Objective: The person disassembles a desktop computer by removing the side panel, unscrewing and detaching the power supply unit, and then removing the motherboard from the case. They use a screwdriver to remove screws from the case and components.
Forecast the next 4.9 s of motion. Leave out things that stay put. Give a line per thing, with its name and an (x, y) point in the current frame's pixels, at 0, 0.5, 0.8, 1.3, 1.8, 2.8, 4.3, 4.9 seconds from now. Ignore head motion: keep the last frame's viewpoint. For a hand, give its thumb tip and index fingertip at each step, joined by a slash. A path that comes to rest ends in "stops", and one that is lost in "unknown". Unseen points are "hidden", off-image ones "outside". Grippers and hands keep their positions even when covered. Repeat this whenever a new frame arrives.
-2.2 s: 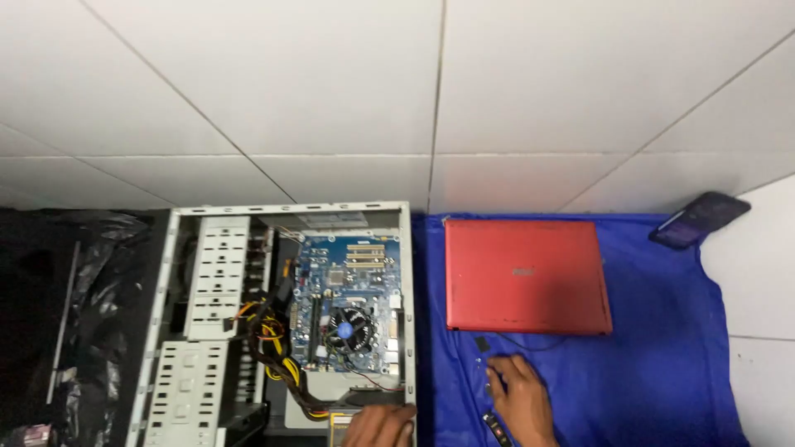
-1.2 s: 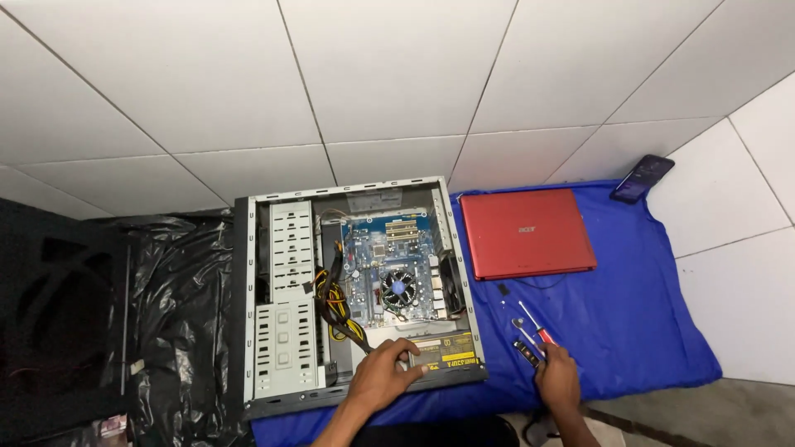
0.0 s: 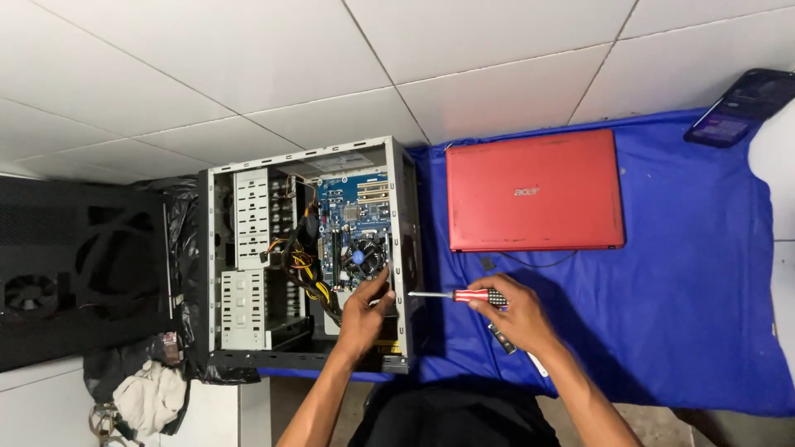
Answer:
screwdriver with stars-and-stripes handle: (462, 296) (460, 294) (459, 295) (457, 293) (457, 293) (460, 292) (467, 295) (495, 303)
left hand: (391, 294)/(387, 268) (397, 293)/(390, 266) (397, 293)/(389, 266) (394, 296)/(387, 267) (409, 308)/(388, 273) stops
right hand: (470, 302)/(470, 288) (468, 302)/(468, 288) (464, 300)/(464, 288) (473, 287)/(470, 276) (475, 282)/(473, 294) (477, 283)/(471, 279) (472, 306)/(468, 291) (429, 299)/(426, 295)

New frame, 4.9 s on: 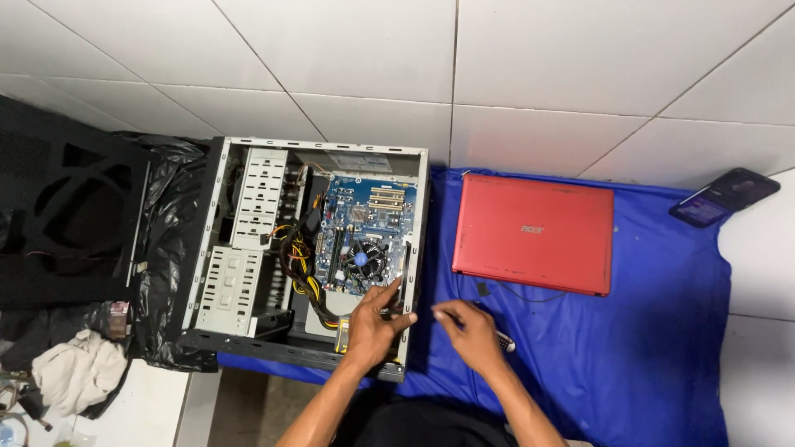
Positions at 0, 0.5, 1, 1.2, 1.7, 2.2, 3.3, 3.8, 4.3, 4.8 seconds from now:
black case fan: (405, 267) (404, 269) (404, 269) (379, 262) (468, 282) (499, 285) (512, 227) (496, 218) stops
left hand: (416, 317)/(399, 277) (415, 318)/(398, 276) (394, 293)/(398, 281) (349, 274)/(355, 263) (395, 299)/(410, 286) (469, 313)/(472, 301) (427, 350)/(437, 333) (249, 308)/(262, 290) (266, 240)/(263, 226) (254, 244)/(267, 242)
right hand: (438, 314)/(434, 309) (418, 305)/(415, 304) (462, 358)/(463, 356) (465, 360)/(465, 350) (429, 360)/(432, 326) (571, 323)/(563, 328) (538, 237)/(543, 230) (465, 305)/(479, 281) (395, 337)/(420, 319) (342, 309)/(351, 288)

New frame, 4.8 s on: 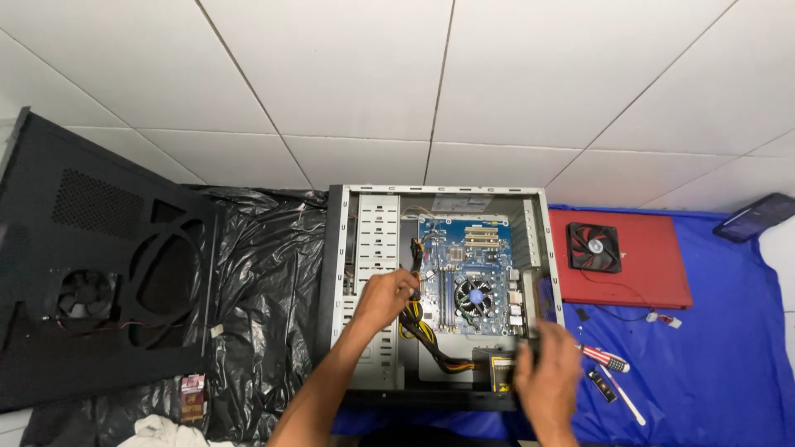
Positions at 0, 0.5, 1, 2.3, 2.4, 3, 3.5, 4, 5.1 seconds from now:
left hand: (406, 291)/(419, 287) (397, 296)/(408, 286) (427, 309)/(433, 294) (423, 352)/(428, 333) (428, 351)/(428, 326) (478, 374)/(482, 361) outside/(488, 437) (463, 431)/(466, 422) (456, 348)/(424, 306)
right hand: (526, 345)/(536, 322) (400, 301)/(412, 281) (437, 294)/(426, 283) (447, 296)/(440, 294) (469, 303)/(461, 296) (505, 360)/(495, 353) (439, 332)/(437, 315) (401, 309)/(417, 299) (460, 386)/(433, 357)

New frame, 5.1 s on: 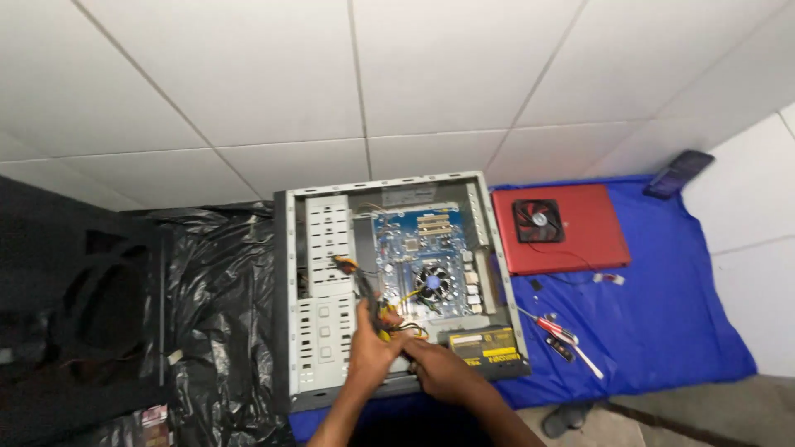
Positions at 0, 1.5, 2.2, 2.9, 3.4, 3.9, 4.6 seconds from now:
screwdriver with stars-and-stripes handle: (545, 324) (577, 328) (554, 330) (552, 330) (550, 330) (554, 323) (551, 323)
left hand: (411, 331)/(378, 296) (546, 342)/(519, 324) (545, 341)/(520, 322) (543, 343)/(517, 324) (544, 341)/(519, 325) (558, 339)/(532, 321) (554, 339)/(529, 319)
right hand: (421, 367)/(393, 344) (601, 325)/(596, 323) (576, 326)/(572, 315) (575, 315)/(574, 325) (569, 316)/(569, 322) (574, 315)/(570, 307) (574, 312)/(570, 306)

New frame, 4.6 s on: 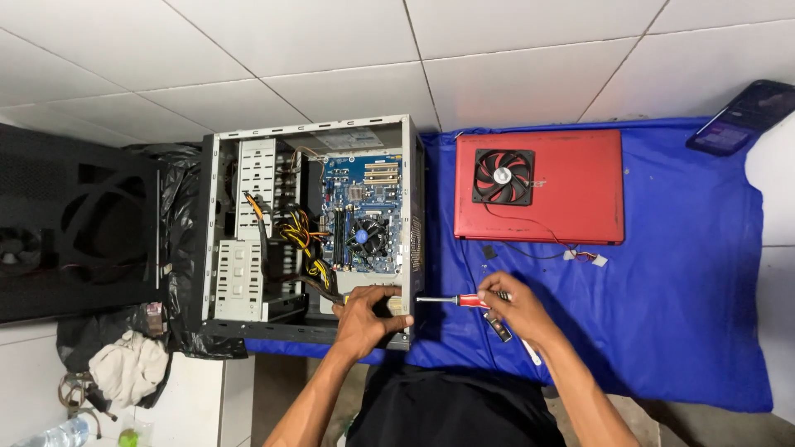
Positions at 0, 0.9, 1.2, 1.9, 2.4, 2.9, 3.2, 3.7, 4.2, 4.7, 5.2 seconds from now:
screwdriver with stars-and-stripes handle: (466, 299) (466, 299) (466, 298) (480, 286) (436, 282) (435, 280) (437, 281) (437, 279) (439, 278) (437, 280) (507, 285)
right hand: (481, 293)/(481, 286) (470, 303)/(477, 285) (476, 308)/(480, 285) (454, 316)/(458, 305) (417, 296)/(421, 299) (416, 299)/(418, 293) (418, 300)/(419, 295) (415, 301)/(420, 294) (417, 300)/(421, 292) (414, 303)/(418, 293) (501, 300)/(506, 295)

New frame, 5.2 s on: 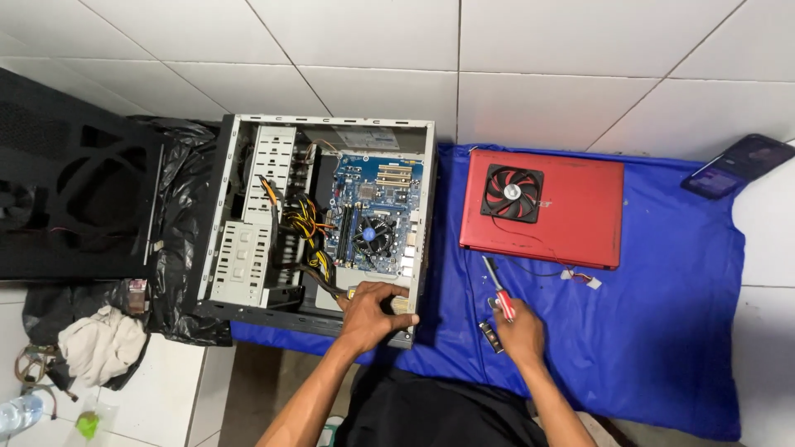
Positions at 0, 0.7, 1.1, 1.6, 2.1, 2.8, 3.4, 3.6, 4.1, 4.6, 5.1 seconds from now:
power supply with yellow label and cables: (380, 303) (380, 303) (380, 303) (377, 307) (349, 304) (343, 286) (321, 273) (317, 267) (335, 303) (497, 345) (594, 249)
left hand: (416, 321)/(408, 298) (416, 324)/(407, 298) (415, 320)/(405, 297) (368, 294)/(372, 278) (350, 298)/(356, 280) (325, 278)/(330, 261) (306, 286)/(305, 245) (287, 276)/(292, 276) (279, 227)/(293, 227) (411, 235)/(427, 207) (579, 172)/(580, 152)
right hand: (497, 310)/(503, 307) (435, 321)/(434, 303) (435, 322)/(436, 302) (463, 314)/(465, 302) (357, 310)/(354, 288) (339, 282)/(358, 261) (311, 302)/(316, 245) (296, 292)/(299, 234) (271, 344)/(282, 272) (603, 341)/(607, 345) (572, 264)/(637, 224)

